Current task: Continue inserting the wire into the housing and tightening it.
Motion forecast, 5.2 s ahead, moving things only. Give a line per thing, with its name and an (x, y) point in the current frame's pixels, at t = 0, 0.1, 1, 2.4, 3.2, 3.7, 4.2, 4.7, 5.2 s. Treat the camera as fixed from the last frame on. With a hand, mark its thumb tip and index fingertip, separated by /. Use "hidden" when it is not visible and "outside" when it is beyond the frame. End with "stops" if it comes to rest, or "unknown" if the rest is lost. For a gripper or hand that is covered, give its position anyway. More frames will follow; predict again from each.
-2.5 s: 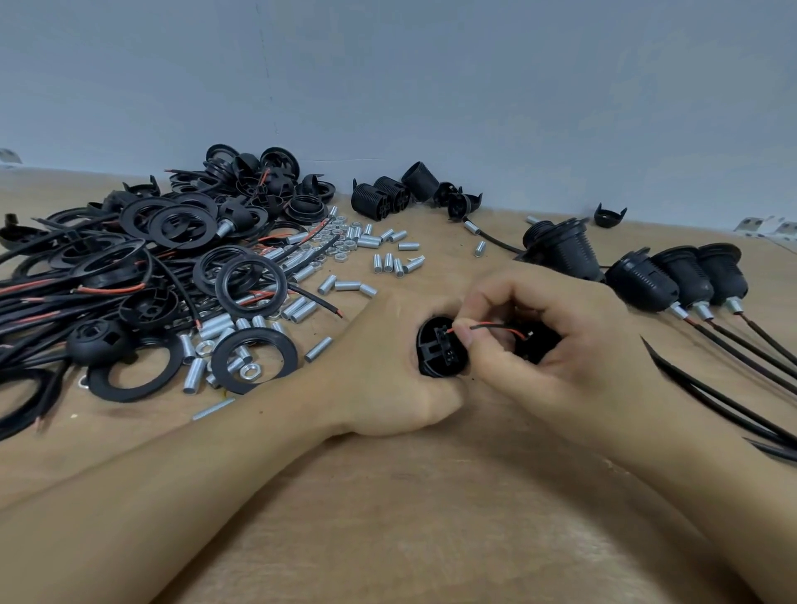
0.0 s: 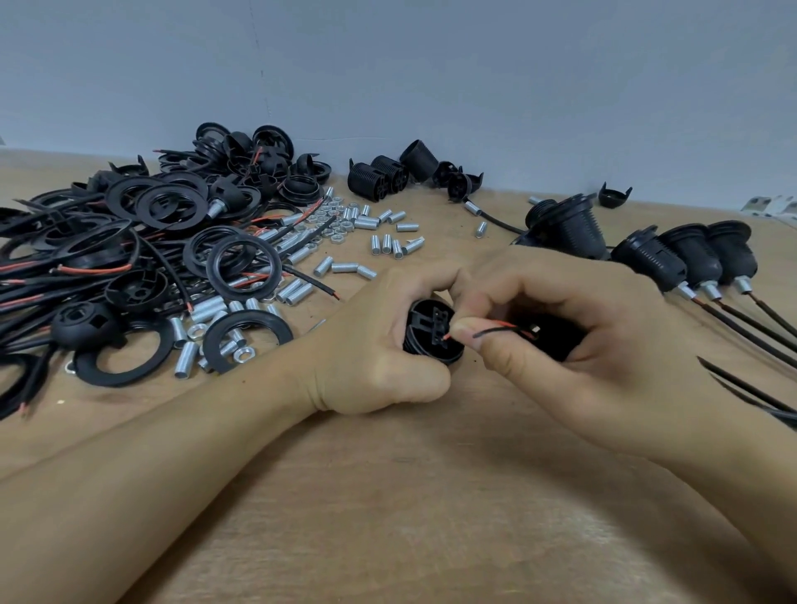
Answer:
black threaded socket housing: hidden (432, 327) (428, 281) (439, 303) (426, 289) (429, 291) (432, 294) (430, 295) (437, 301)
black cable with end cap: hidden (551, 332) (557, 317) (538, 325) (553, 309) (555, 299) (551, 300) (534, 314) (541, 313)

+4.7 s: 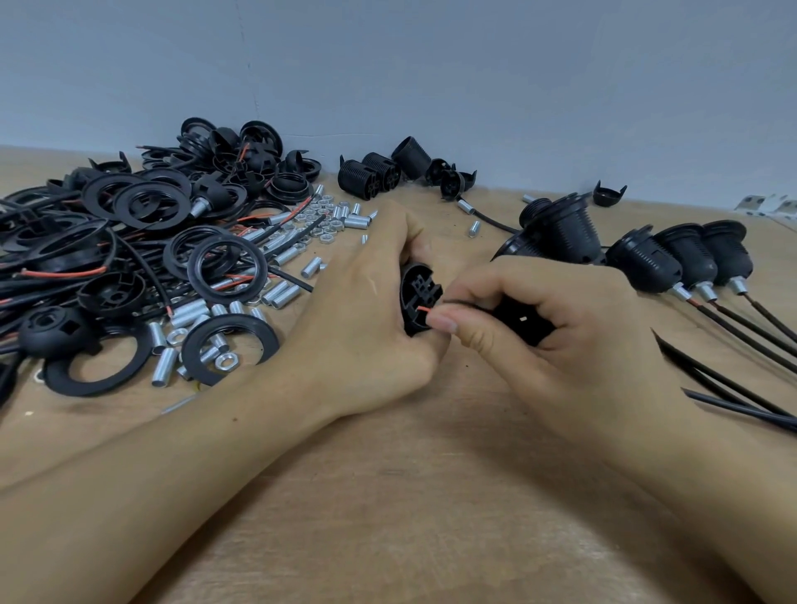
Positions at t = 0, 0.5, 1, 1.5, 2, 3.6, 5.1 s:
black threaded socket housing: (420, 298) (427, 304) (421, 304) (416, 308) (420, 306) (429, 320) (438, 298)
black cable with end cap: (527, 319) (534, 318) (531, 325) (513, 323) (519, 317) (499, 339) (491, 309)
left hand: (443, 312)/(423, 259) (441, 318)/(428, 268) (429, 319)/(421, 268) (439, 312)/(421, 273) (432, 320)/(419, 272) (468, 347)/(470, 295) (467, 319)/(455, 282)
right hand: (439, 307)/(444, 313) (460, 310)/(453, 316) (460, 305)/(435, 304) (442, 307)/(433, 318) (458, 304)/(435, 294) (474, 364)/(444, 298) (467, 329)/(465, 294)

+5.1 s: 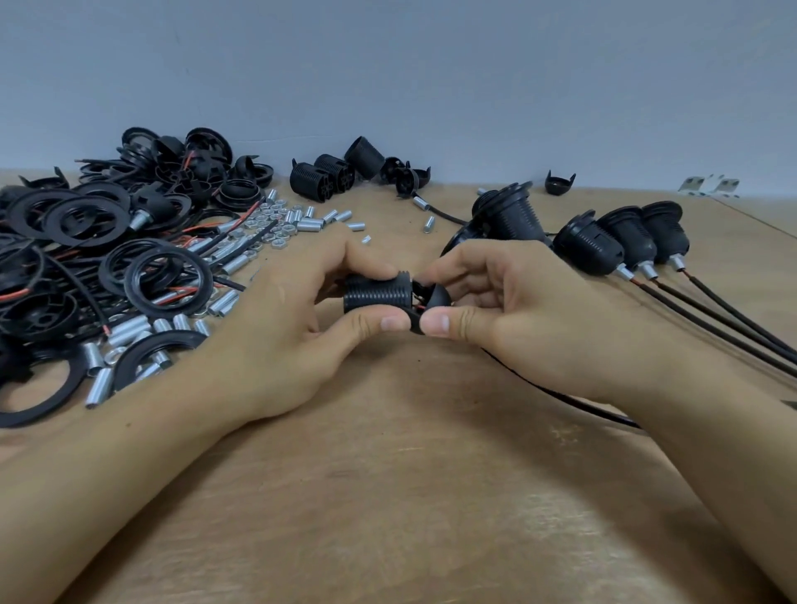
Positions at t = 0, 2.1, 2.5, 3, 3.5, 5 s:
black threaded socket housing: (377, 295) (377, 308) (374, 302) (368, 311) (377, 264) (397, 256)
black cable with end cap: (435, 303) (407, 311) (417, 301) (410, 308) (422, 272) (443, 267)
black plastic ring: (168, 281) (168, 281) (168, 281) (239, 263) (334, 238) (369, 249)
left hand: (406, 314)/(395, 278) (385, 233)/(409, 253) (324, 235)/(313, 234) (184, 237)/(180, 214) (320, 211)/(343, 208) (302, 168)/(338, 218)
right hand: (411, 324)/(409, 290) (394, 307)/(361, 314) (386, 313)/(387, 305) (383, 326)/(386, 304) (388, 293)/(392, 251) (413, 291)/(421, 252)

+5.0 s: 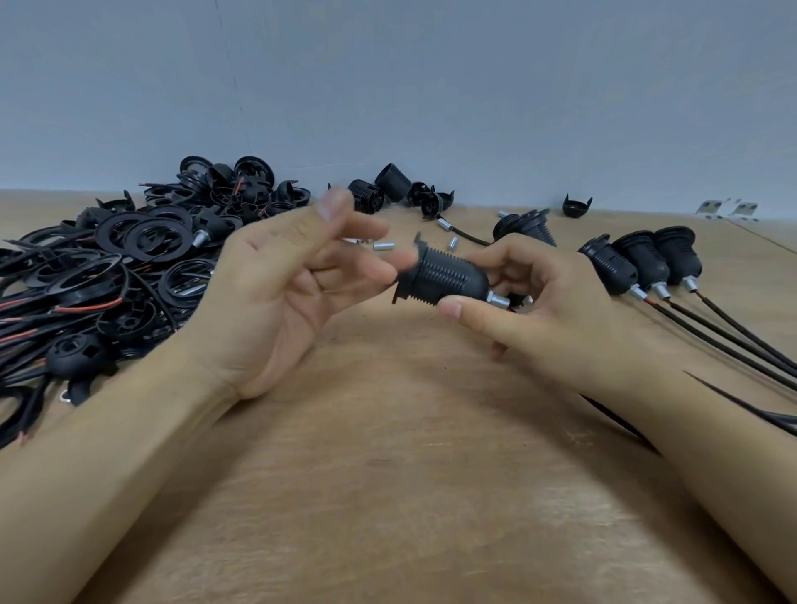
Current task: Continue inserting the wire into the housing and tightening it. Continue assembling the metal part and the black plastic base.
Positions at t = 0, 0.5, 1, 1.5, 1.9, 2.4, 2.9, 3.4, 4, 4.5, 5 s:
black threaded socket housing: (430, 275) (425, 279) (417, 300) (613, 159) (576, 225) stops
black cable with end cap: (471, 285) (464, 287) (454, 302) (638, 186) (595, 246) stops
black plastic ring: (408, 269) (403, 273) (398, 298) (609, 149) (572, 216) stops
threaded metal tube: hidden hidden hidden hidden (350, 293) (351, 294) (401, 315) (432, 318) (436, 283) (420, 278) (418, 289)
small metal nut: hidden hidden hidden hidden hidden hidden hidden hidden (397, 250) (407, 278) (408, 288)
left hand: (359, 204)/(385, 244) (260, 168)/(357, 202) (400, 270)/(408, 233) (395, 265)/(397, 234) (339, 281)/(336, 270) (330, 297)/(346, 289) (305, 273)/(314, 263) (314, 250)/(319, 241) (396, 263)/(394, 250) (394, 283)/(409, 275) (405, 299)/(413, 276)
right hand: (444, 306)/(451, 272) (442, 305)/(439, 273) (441, 319)/(429, 285) (610, 182)/(645, 153) (608, 263)/(600, 225) (437, 297)/(417, 274) (408, 319)/(391, 302) (435, 313)/(416, 298) (445, 284)/(432, 268) (427, 284)/(416, 261) (428, 291)/(422, 274)

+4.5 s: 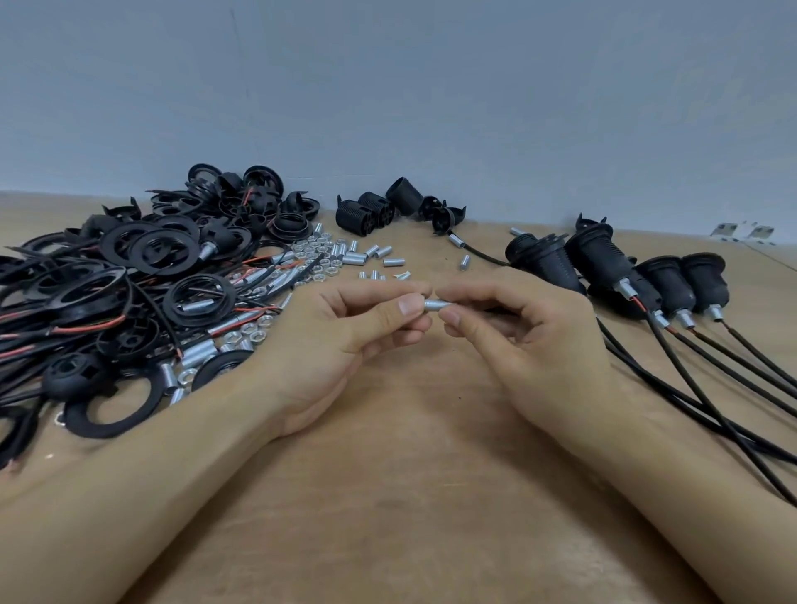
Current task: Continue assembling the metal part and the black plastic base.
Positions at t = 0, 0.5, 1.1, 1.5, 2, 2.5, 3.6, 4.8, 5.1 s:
threaded metal tube: (437, 304) (435, 316) (444, 303) (448, 302) (447, 305) (439, 308) (440, 313) (436, 321) (446, 323)
small metal nut: (423, 303) (426, 315) (435, 303) (442, 302) (444, 305) (436, 309) (439, 313) (436, 320) (446, 323)
left hand: (410, 309)/(425, 299) (422, 328)/(430, 302) (382, 338)/(414, 255) (369, 305)/(404, 244) (382, 314)/(402, 245) (366, 290)/(396, 233) (422, 340)/(420, 249) (436, 342)/(435, 314) (448, 330)/(431, 306)
right hand: (445, 310)/(434, 288) (446, 319)/(441, 301) (459, 304)/(451, 298) (462, 302)/(454, 300) (459, 305)/(451, 302) (452, 304)/(447, 307) (453, 307)/(450, 313) (455, 306)/(442, 330) (453, 304)/(440, 331)

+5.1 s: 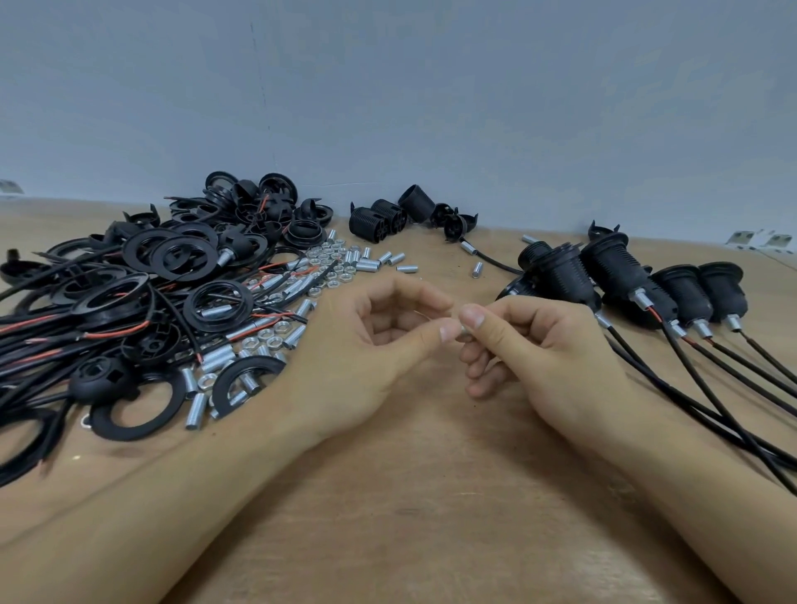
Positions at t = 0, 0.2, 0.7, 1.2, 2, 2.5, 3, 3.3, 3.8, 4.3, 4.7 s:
threaded metal tube: (462, 331) (449, 333) (445, 324) (448, 325) (472, 302) (516, 290) (496, 302) (478, 298) (470, 314) (467, 322) (470, 314)
small metal nut: (462, 331) (456, 329) (444, 324) (447, 325) (472, 302) (516, 290) (495, 302) (473, 298) (463, 314) (463, 321) (467, 314)
black pronged plastic base cap: (458, 225) (458, 225) (458, 225) (458, 225) (458, 203) (430, 297) (432, 298) (440, 313) (441, 314) (445, 320) (443, 313)
left hand: (465, 338)/(447, 314) (448, 334)/(439, 319) (290, 286)/(262, 276) (398, 263)/(392, 258) (466, 203)/(455, 183) (419, 270)/(433, 267) (429, 273)/(440, 279) (435, 296)/(452, 287) (441, 297)/(455, 286) (442, 332)/(453, 296) (404, 277)/(421, 262)
right hand: (470, 313)/(455, 340) (452, 332)/(449, 348) (453, 332)/(453, 346) (453, 331)/(459, 349) (485, 305)/(484, 321) (529, 291)/(528, 304) (504, 305)/(506, 315) (484, 306)/(481, 300) (476, 321)/(473, 309) (477, 311)/(476, 342) (484, 302)/(480, 329)

